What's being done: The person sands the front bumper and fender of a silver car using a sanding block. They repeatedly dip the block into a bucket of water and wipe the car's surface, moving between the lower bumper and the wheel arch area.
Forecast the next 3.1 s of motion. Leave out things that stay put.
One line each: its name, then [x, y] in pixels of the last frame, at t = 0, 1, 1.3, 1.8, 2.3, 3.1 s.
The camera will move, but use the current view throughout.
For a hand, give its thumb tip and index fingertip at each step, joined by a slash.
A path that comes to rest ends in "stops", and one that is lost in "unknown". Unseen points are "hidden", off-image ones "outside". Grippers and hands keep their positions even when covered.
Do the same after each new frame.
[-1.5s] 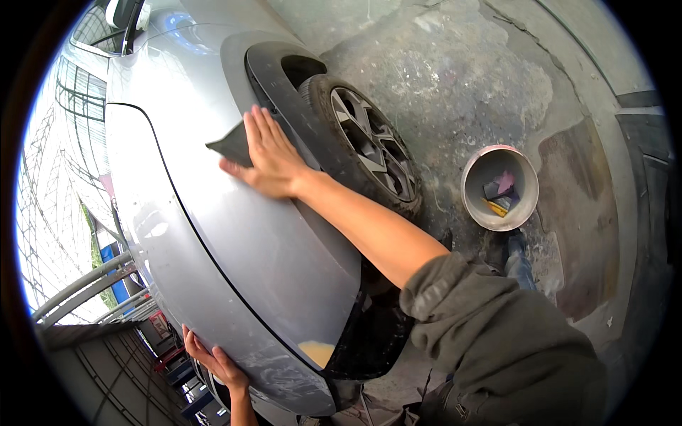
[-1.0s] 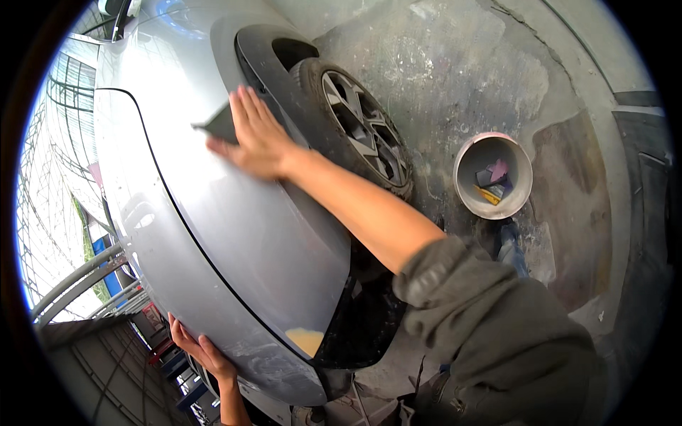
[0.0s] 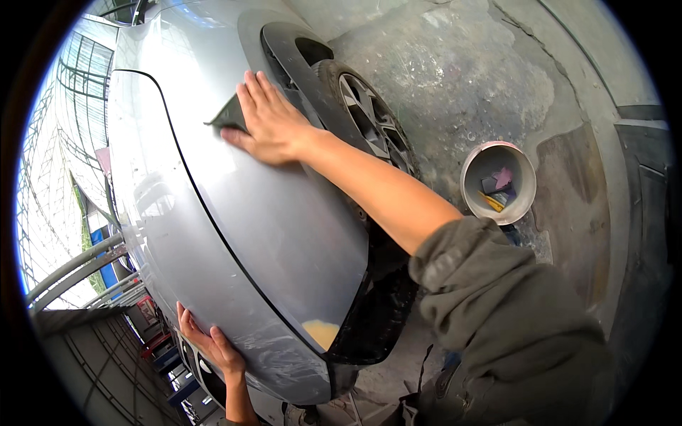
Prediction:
dark grey sandpaper sheet: [230, 116] [248, 102] [287, 161] [274, 150] [332, 255] [249, 111]
right hand: [221, 139]/[245, 84] [236, 119]/[268, 83] [277, 174]/[300, 138] [264, 158]/[291, 128] [322, 281]/[344, 223] [231, 122]/[266, 82]

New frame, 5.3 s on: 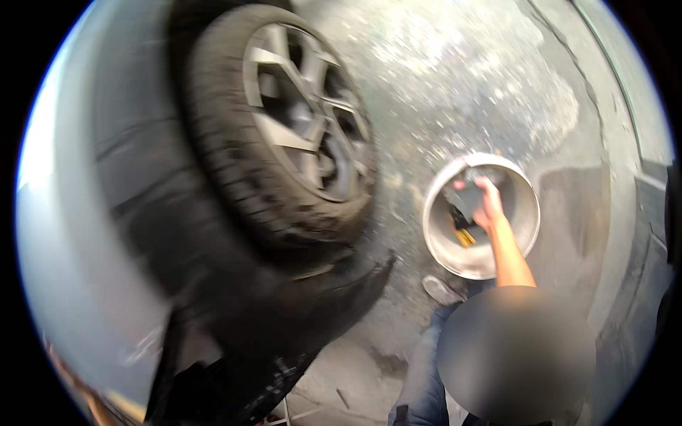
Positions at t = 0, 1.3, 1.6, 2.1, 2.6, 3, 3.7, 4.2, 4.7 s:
dark grey sandpaper sheet: [469, 196] [377, 198] [164, 344] [57, 170] [56, 154] [49, 185] [67, 277] [59, 209] [67, 230]
right hand: [476, 179]/[461, 179] [347, 236]/[358, 172] [174, 335]/[134, 310] [57, 231]/[66, 131] [56, 211]/[66, 122] [65, 236]/[45, 164] [87, 310]/[51, 239] [74, 230]/[48, 165] [80, 255]/[50, 186]

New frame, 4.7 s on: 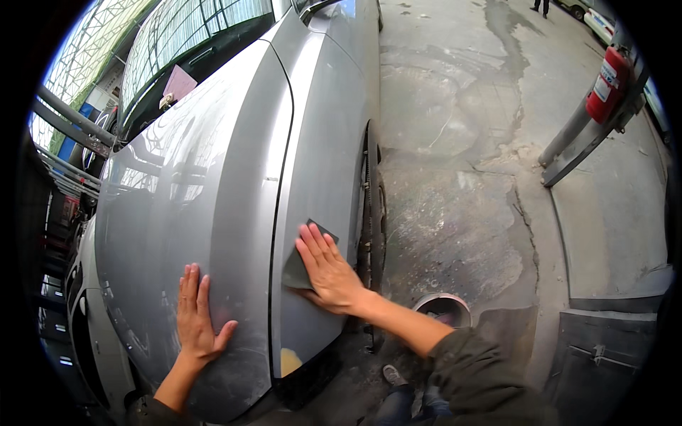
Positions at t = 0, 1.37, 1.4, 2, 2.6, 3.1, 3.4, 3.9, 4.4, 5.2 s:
dark grey sandpaper sheet: [305, 259] [289, 279] [298, 334] [298, 250] [296, 353] [314, 328] [303, 277] [334, 265] [340, 157] [345, 193]
left hand: [236, 325]/[206, 280] [235, 322]/[205, 278] [235, 322]/[205, 278] [238, 317]/[207, 271] [237, 310]/[207, 265] [236, 311]/[205, 263] [234, 312]/[204, 265] [236, 319]/[205, 269] [241, 325]/[207, 273] unknown
right hand: [297, 274]/[303, 226] [285, 289]/[297, 244] [291, 320]/[295, 279] [286, 284]/[297, 241] [292, 364]/[293, 329] [302, 375]/[313, 319] [274, 299]/[315, 253] [309, 300]/[340, 262] [307, 188]/[339, 154] [325, 199]/[353, 179]

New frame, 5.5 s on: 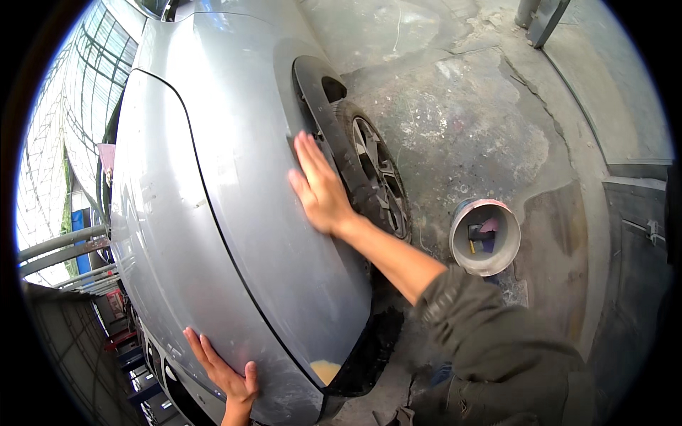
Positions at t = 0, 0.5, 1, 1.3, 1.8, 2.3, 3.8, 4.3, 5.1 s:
dark grey sandpaper sheet: [300, 152] [290, 124] [345, 269] [343, 256] [353, 303] [348, 266] [315, 267] [263, 180] [231, 135]
left hand: [252, 361]/[198, 332] [248, 362]/[197, 332] [246, 358]/[194, 329] [245, 356]/[193, 327] [240, 357]/[190, 328] [240, 354]/[188, 324] [248, 356]/[193, 325] [254, 356]/[201, 327] [261, 355]/[205, 326]
right hand: [287, 163]/[299, 127] [257, 142]/[296, 106] [330, 300]/[343, 238] [339, 316]/[351, 257] [342, 334]/[354, 277] [353, 282]/[354, 252] [305, 321]/[318, 255] [245, 247]/[252, 179] [229, 202]/[228, 132]

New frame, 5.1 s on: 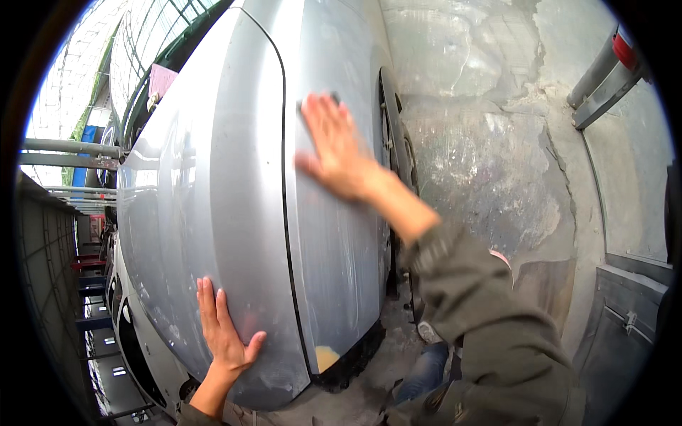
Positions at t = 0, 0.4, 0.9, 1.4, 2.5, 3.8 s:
dark grey sandpaper sheet: [317, 115] [328, 181] [345, 266] [342, 303] [625, 320] [652, 257]
left hand: [265, 328]/[219, 284] [262, 334]/[217, 292] [263, 327]/[219, 284] [260, 318]/[216, 278] [328, 296]/[302, 274] [321, 295]/[294, 272]
right hand: [294, 174]/[311, 111] [309, 229]/[318, 165] [327, 305]/[330, 251] [325, 322]/[327, 291] [628, 318]/[628, 307] [654, 253]/[653, 238]

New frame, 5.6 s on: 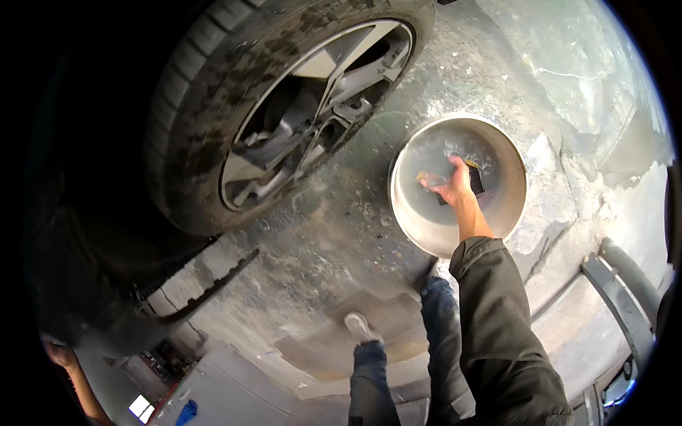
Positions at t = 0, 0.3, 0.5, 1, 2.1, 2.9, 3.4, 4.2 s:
dark grey sandpaper sheet: [452, 179] [469, 181] [516, 199] hidden hidden hidden hidden hidden
right hand: [446, 153]/[433, 152] [472, 159]/[449, 159] [532, 141]/[456, 136] unknown

